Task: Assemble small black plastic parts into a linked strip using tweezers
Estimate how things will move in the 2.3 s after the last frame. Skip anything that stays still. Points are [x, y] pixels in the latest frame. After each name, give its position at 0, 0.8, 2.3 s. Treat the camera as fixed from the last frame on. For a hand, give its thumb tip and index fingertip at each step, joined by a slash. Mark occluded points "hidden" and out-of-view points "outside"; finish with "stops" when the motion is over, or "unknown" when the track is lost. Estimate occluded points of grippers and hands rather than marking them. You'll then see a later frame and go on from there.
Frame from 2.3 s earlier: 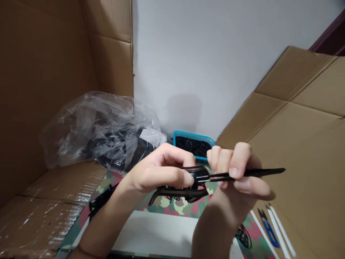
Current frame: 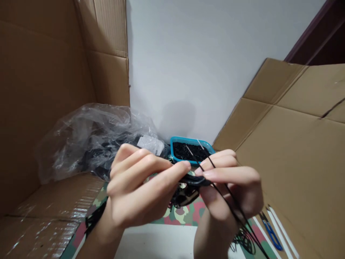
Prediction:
black tweezers: hidden [248, 187] [214, 163]
bunch of black plastic loop parts: [191, 186] [189, 201] [195, 181]
left hand: [178, 171]/[188, 167] [188, 186]/[196, 186] [195, 175]/[193, 184]

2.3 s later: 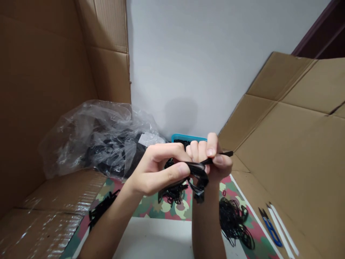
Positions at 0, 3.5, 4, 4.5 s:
bunch of black plastic loop parts: [194, 176] [194, 166] [193, 166] [193, 170]
left hand: [194, 170]/[192, 180] [191, 155]/[192, 173] [190, 155]/[192, 173] [190, 159]/[191, 179]

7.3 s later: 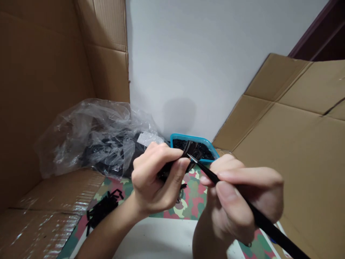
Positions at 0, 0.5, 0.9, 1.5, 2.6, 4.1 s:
black tweezers: [248, 206] [234, 191] [228, 183] [225, 182] [245, 190] [236, 173]
bunch of black plastic loop parts: [179, 160] [186, 164] [185, 164] [183, 172] [171, 150] [175, 156]
left hand: [187, 160]/[190, 166] [187, 159]/[188, 174] [190, 159]/[181, 181] [193, 162]/[181, 177] [172, 139]/[169, 154] [178, 149]/[170, 165]
right hand: [217, 177]/[229, 180] [217, 176]/[226, 177] [216, 174]/[223, 175] [212, 173]/[218, 175] [222, 178]/[233, 170] [225, 171]/[225, 163]

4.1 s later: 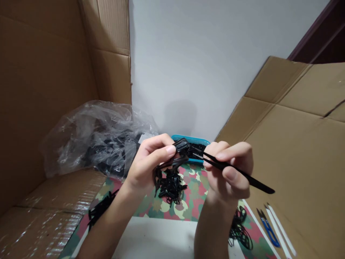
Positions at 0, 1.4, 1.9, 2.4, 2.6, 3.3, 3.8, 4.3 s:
black tweezers: [233, 170] hidden [231, 201] [242, 189] [246, 184] [221, 156] [220, 154] [227, 160]
left hand: [178, 148]/[170, 163] [174, 144]/[164, 160] [174, 145]/[163, 163] [173, 143]/[163, 159] [177, 146]/[166, 162] [183, 150]/[169, 167] [182, 149]/[169, 166] [178, 149]/[167, 164]

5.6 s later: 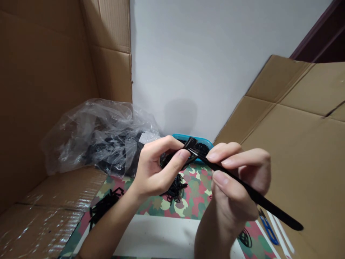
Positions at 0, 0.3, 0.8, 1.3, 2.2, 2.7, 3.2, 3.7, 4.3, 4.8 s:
black tweezers: [245, 188] [236, 178] [226, 172] [229, 179] [235, 195] [235, 195] [235, 192] [237, 189] [234, 190] [233, 187]
bunch of black plastic loop parts: [187, 153] [188, 154] [185, 157] [190, 160] [181, 150] stops
left hand: [191, 150]/[184, 163] [191, 151]/[184, 166] [188, 152]/[178, 165] [191, 157]/[181, 171] [184, 150]/[183, 163] [184, 150]/[184, 161] [184, 151]/[185, 163] [183, 149]/[184, 163] [184, 151]/[184, 161] [185, 152]/[186, 162]
right hand: [214, 172]/[230, 170] [214, 168]/[227, 167] [210, 166]/[222, 167] [208, 158]/[220, 166] [208, 173]/[227, 175] [207, 174]/[227, 175] [208, 171]/[227, 173] [211, 170]/[233, 172] [206, 169]/[226, 170] [208, 167]/[224, 172]

